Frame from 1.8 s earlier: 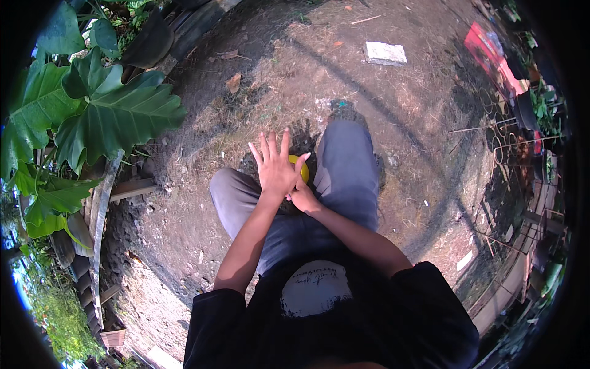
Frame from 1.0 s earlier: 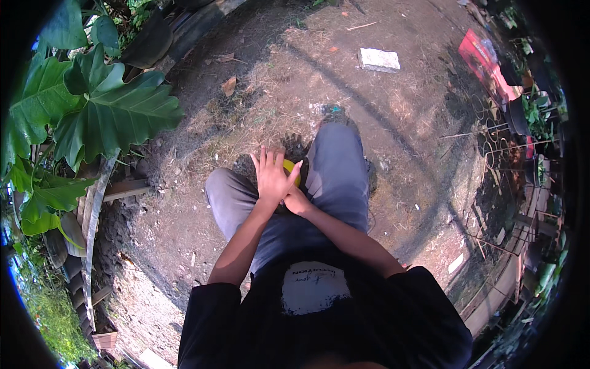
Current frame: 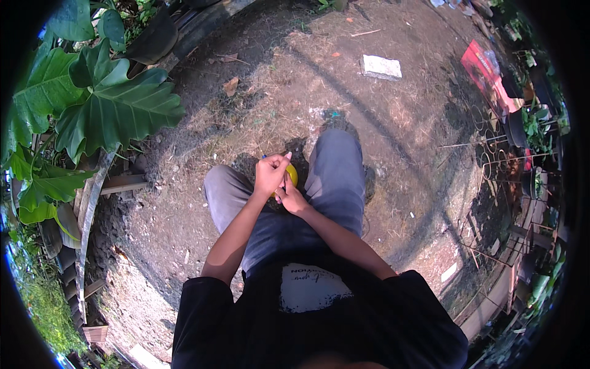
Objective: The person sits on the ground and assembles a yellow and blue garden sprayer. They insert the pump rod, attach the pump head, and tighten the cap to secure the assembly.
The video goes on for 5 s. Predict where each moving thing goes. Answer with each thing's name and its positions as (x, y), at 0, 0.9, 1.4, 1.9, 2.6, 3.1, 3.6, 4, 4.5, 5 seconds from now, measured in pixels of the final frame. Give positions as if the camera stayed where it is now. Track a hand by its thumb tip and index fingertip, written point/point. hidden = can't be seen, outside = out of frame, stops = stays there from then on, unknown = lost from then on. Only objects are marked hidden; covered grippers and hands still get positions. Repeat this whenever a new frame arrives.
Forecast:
yellow and blue garden sprayer: (289, 177) (293, 176) (288, 177) (283, 190) (287, 181) (276, 180) (274, 185) (284, 178) (270, 180) (273, 179)
left hand: (285, 151)/(287, 156) (293, 147)/(291, 151) (294, 160)/(290, 155) (309, 158)/(284, 137) (288, 161)/(287, 157) (283, 156)/(285, 167) (305, 154)/(282, 137) (284, 149)/(287, 159) (306, 146)/(289, 128) (299, 161)/(292, 149)

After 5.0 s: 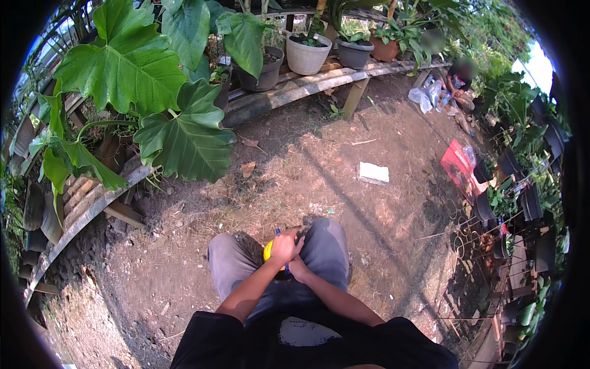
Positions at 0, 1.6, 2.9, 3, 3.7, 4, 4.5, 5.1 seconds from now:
small blue nozzle cap: (277, 232) (274, 232) (276, 235) (276, 235) (278, 233) (279, 232) (282, 238) (290, 253)
left hand: (302, 240)/(297, 229) (296, 238)/(292, 236) (279, 238)/(280, 234) (270, 238)/(274, 235) (291, 257)/(278, 253) (291, 254)/(283, 256) (295, 267)/(289, 264) (261, 260)/(274, 250)
right hand: (282, 257)/(282, 246) (277, 258)/(277, 246) (278, 259)/(281, 246) (278, 260)/(281, 246) (279, 252)/(281, 244) (278, 231)/(284, 229) (277, 232)/(276, 232) (287, 254)/(286, 262)

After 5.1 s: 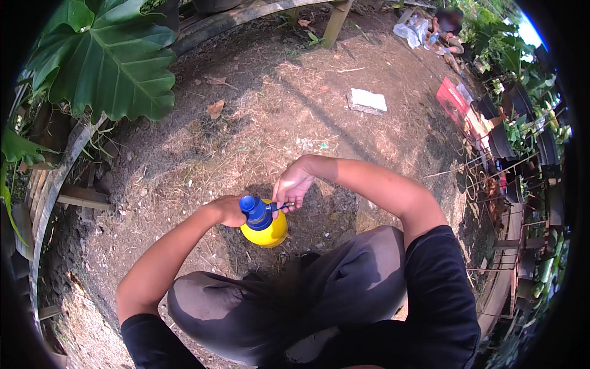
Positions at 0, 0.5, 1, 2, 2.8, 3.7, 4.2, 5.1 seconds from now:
small blue nozzle cap: (281, 206) (282, 205) (278, 206) (289, 204) (305, 234) (302, 229) (286, 202) (265, 215)
left hand: (243, 220)/(259, 203) (266, 228)/(262, 204) (265, 230)/(259, 204) (268, 227)/(257, 205) (264, 224)/(257, 198) (256, 223)/(250, 200) (246, 220)/(238, 189) (260, 221)/(251, 209)
right hand: (276, 208)/(277, 219) (276, 214)/(280, 206) (273, 213)/(267, 196) (276, 208)/(274, 202) (321, 222)/(319, 217) (299, 233)/(304, 225) (292, 205)/(293, 199) (269, 215)/(260, 213)

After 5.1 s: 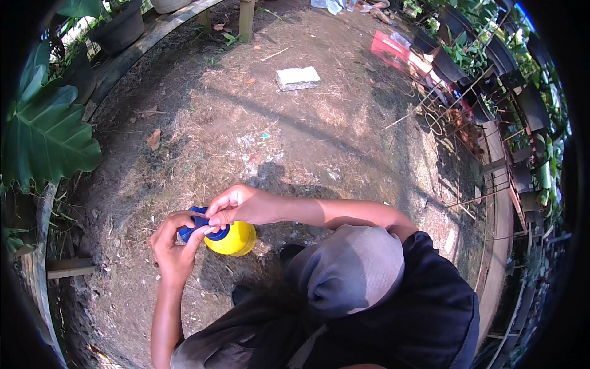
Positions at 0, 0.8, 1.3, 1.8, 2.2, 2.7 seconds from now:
small blue nozzle cap: (202, 222) (203, 219) (188, 217) (198, 218) (207, 220) (203, 224)
left hand: (205, 230)/(190, 221) (212, 228)/(186, 204) (199, 222)/(176, 192) (209, 224)/(185, 193) (218, 227)/(200, 197) (209, 231)/(200, 224)
right hand: (210, 222)/(205, 222) (219, 220)/(210, 211) (230, 207)/(236, 197) (361, 227)/(319, 237) (361, 201)/(358, 210) (317, 150)/(311, 132)

